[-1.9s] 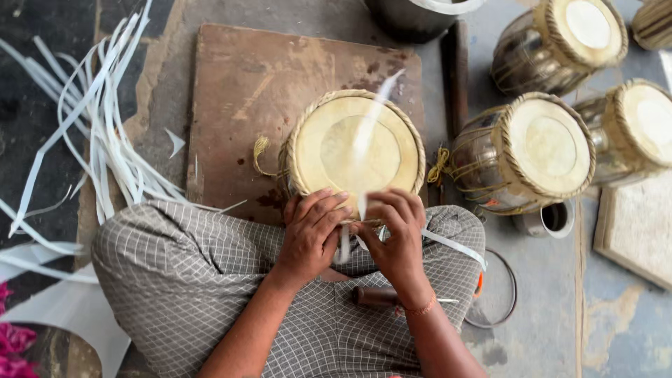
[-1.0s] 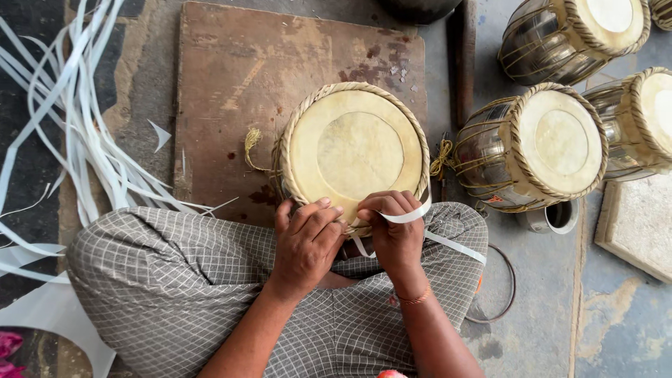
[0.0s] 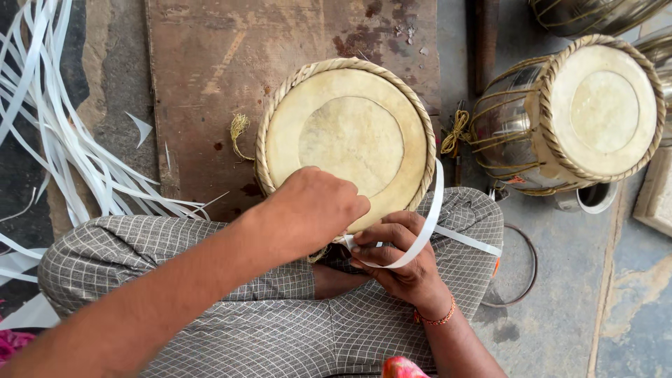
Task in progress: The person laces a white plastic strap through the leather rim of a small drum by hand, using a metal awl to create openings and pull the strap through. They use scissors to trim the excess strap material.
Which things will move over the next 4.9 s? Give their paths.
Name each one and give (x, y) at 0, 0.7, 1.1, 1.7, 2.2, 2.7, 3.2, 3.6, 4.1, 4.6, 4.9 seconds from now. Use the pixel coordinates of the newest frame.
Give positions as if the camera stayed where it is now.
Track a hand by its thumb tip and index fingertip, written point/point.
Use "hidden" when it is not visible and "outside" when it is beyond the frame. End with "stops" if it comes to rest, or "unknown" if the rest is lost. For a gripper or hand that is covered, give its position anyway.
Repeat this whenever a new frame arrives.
white plastic lacing strap: (412, 252) (405, 246) (405, 245) (406, 248) (407, 245) (406, 249) (398, 226) (357, 239) (372, 251) (387, 254) (380, 272)
metal awl with wooden handle: hidden hidden hidden hidden hidden hidden hidden hidden (357, 290) (553, 238) (438, 174)
left hand: (344, 219)/(345, 215) (343, 222)/(329, 219) (333, 229)/(338, 224) (322, 236)/(326, 220) (328, 232)/(324, 231) (331, 235)/(333, 225) (326, 232)/(329, 219) (335, 242)/(337, 224) (344, 244)/(353, 226) (355, 272)/(364, 248) (354, 270)/(369, 255)
right hand: (351, 265)/(357, 253) (349, 259)/(356, 250) (349, 259)/(356, 247) (352, 260)/(359, 249) (352, 256)/(361, 245) (351, 263)/(358, 249) (367, 259)/(373, 238) (364, 267)/(367, 249) (377, 283)/(369, 261) (570, 248)/(628, 193) (444, 171)/(516, 132)

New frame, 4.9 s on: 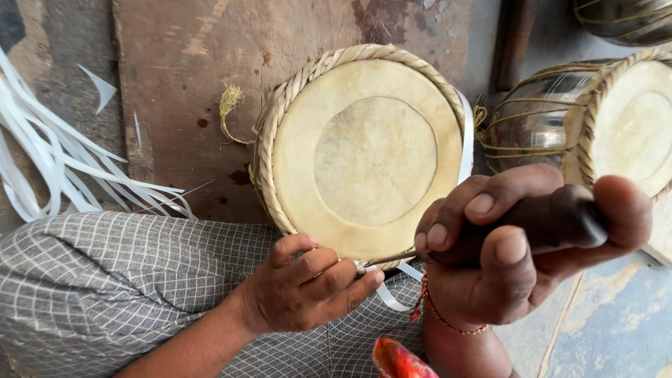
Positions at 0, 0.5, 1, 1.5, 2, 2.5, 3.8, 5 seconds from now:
small drum with braided leather rim: (362, 158) (362, 156) (362, 156) (362, 158) (362, 156) (363, 158) (356, 78) (368, 159)
white plastic lacing strap: (391, 297) (380, 293) (379, 293) (380, 294) (385, 302) (384, 273) (411, 148) (419, 183)
metal awl with wooden handle: (504, 231) (432, 206) (456, 207) (474, 208) (517, 234) (463, 220) (454, 252) (504, 255)
left hand: (360, 289)/(380, 277) (360, 292)/(378, 276) (357, 292)/(377, 278) (357, 293)/(378, 277) (356, 292)/(377, 278) (356, 289)/(376, 277) (348, 49)/(356, 54) (343, 281)/(347, 271)
right hand: (515, 231)/(609, 193) (399, 200)/(505, 186) (423, 195)/(542, 181) (442, 201)/(567, 199) (456, 211)/(578, 223) (417, 206)/(538, 223) (431, 238)/(466, 196) (621, 231)/(590, 251)

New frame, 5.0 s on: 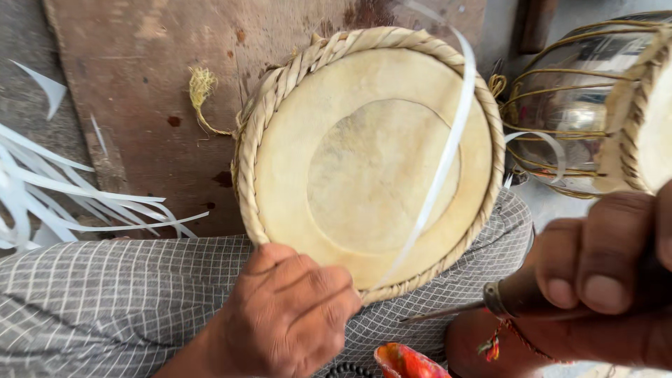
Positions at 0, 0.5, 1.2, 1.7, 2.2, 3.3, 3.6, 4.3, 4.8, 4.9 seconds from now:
small drum with braided leather rim: (368, 165) (371, 162) (367, 171) (371, 180) (371, 180) (371, 180) (371, 180) (371, 180) (361, 161) (360, 156)
white plastic lacing strap: (428, 205) (428, 205) (428, 205) (344, 270) (318, 309) (299, 365) (304, 284) (299, 311) (306, 291) (319, 286)
metal awl with wooden handle: (536, 294) (479, 288) (429, 313) (421, 326) stops
left hand: (343, 311)/(348, 299) (356, 307)/(350, 308) (327, 302)/(323, 285) (267, 271)/(271, 264) (309, 264)/(310, 266) (360, 319)/(366, 282) (348, 306)/(350, 304) (329, 239)/(323, 231) (324, 229)/(318, 224) (325, 227)/(317, 223)
right hand: outside/(644, 288) (579, 268)/(568, 242) (486, 314)/(467, 232) (349, 319)/(352, 311) (366, 343)/(362, 329) (367, 323)/(371, 313) (340, 275)/(344, 265) outside (390, 306)/(409, 261) (379, 267)/(417, 201)

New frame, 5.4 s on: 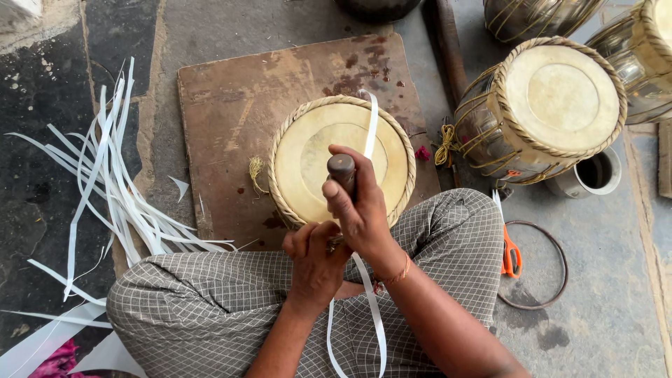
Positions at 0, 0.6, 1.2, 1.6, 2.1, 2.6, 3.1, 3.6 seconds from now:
white plastic lacing strap: (373, 299) (349, 307) (356, 294) (372, 269) (417, 180) (354, 251) (440, 184) (420, 172)
metal awl with wooden handle: (341, 181) (424, 357) (385, 362) stops
left hand: (349, 245)/(357, 236) (358, 243)/(350, 224) (350, 239)/(348, 226) (367, 243)/(363, 227) (357, 232)/(356, 228) (360, 230)/(360, 222) (354, 234)/(356, 227) (358, 247)/(358, 227)
right hand: (331, 172)/(336, 137) outside/(379, 372) (359, 225)/(365, 220) (384, 216)/(383, 192) (455, 144)/(449, 142) (397, 240)/(374, 207) (402, 196)/(396, 201) (401, 184)/(395, 186)

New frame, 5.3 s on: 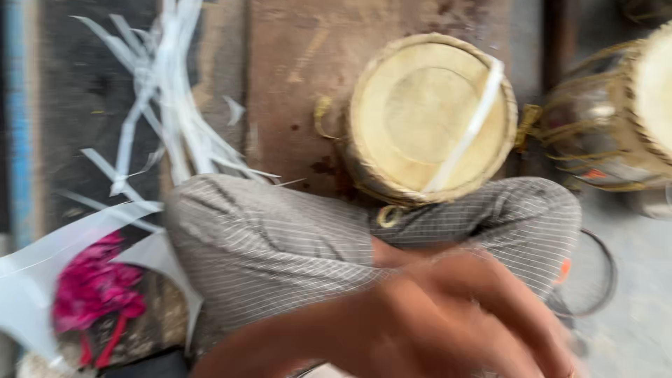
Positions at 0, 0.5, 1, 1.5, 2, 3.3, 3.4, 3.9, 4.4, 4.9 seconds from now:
small drum with braided leather rim: (428, 121) (422, 118) (418, 113) (414, 114) (419, 116) stops
metal awl with wooden handle: hidden (562, 105) (474, 76) (452, 80) (534, 170) (491, 78) (499, 86) (533, 158) (545, 195) (540, 166)
left hand: outside (427, 220)/(419, 207) (424, 215)/(421, 212) (424, 212)/(416, 214) (429, 217)/(420, 209) (421, 223)/(418, 226) (423, 224)/(419, 225) (420, 224)/(419, 222) (421, 221)/(418, 222) (423, 218)/(419, 215)
right hand: (448, 308)/(439, 258) (609, 97)/(638, 80) (498, 77)/(552, 55) (443, 102)/(476, 66) (565, 188)/(632, 174) (504, 107)/(551, 74) (513, 113)/(564, 77) (571, 167)/(637, 156) (596, 205)/(670, 212) (562, 209)/(551, 180)

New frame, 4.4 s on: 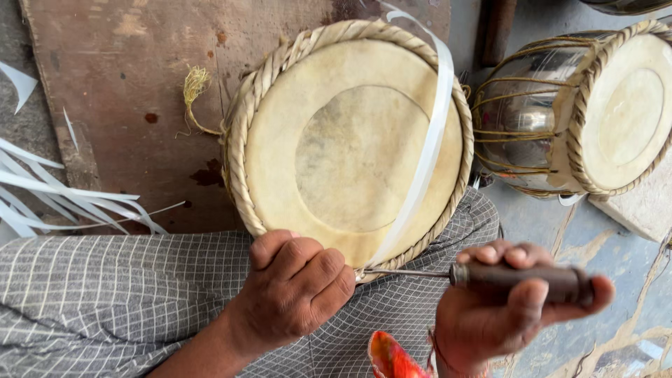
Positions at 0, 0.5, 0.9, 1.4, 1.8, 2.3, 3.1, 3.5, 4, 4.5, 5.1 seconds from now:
white plastic lacing strap: (423, 173) (423, 173) (423, 173) (423, 173) (423, 173) (423, 173) (418, 264) (407, 324) (405, 338) (376, 324) (243, 297)
metal awl with wooden handle: (499, 280) (507, 268) (497, 258) (473, 309) (454, 333) (404, 345) (393, 348) stops
left hand: (348, 273)/(345, 278) (349, 264)/(345, 265) (348, 270)/(348, 273) (349, 264)/(347, 268) (357, 259)/(345, 249) (350, 262)/(345, 246) (378, 262)/(377, 265) (362, 229)/(366, 227) (409, 297)/(394, 274) (370, 294)/(390, 264) (319, 292)/(319, 279)
right hand: (540, 276)/(598, 279) (503, 273)/(495, 234) (492, 283)/(430, 245) (479, 335)/(444, 280) (447, 337)/(438, 285) (391, 342)/(406, 287) (413, 258)/(372, 258) (404, 311)/(387, 302) (400, 309)/(386, 293) (409, 313)/(399, 308) (367, 252)/(381, 243)

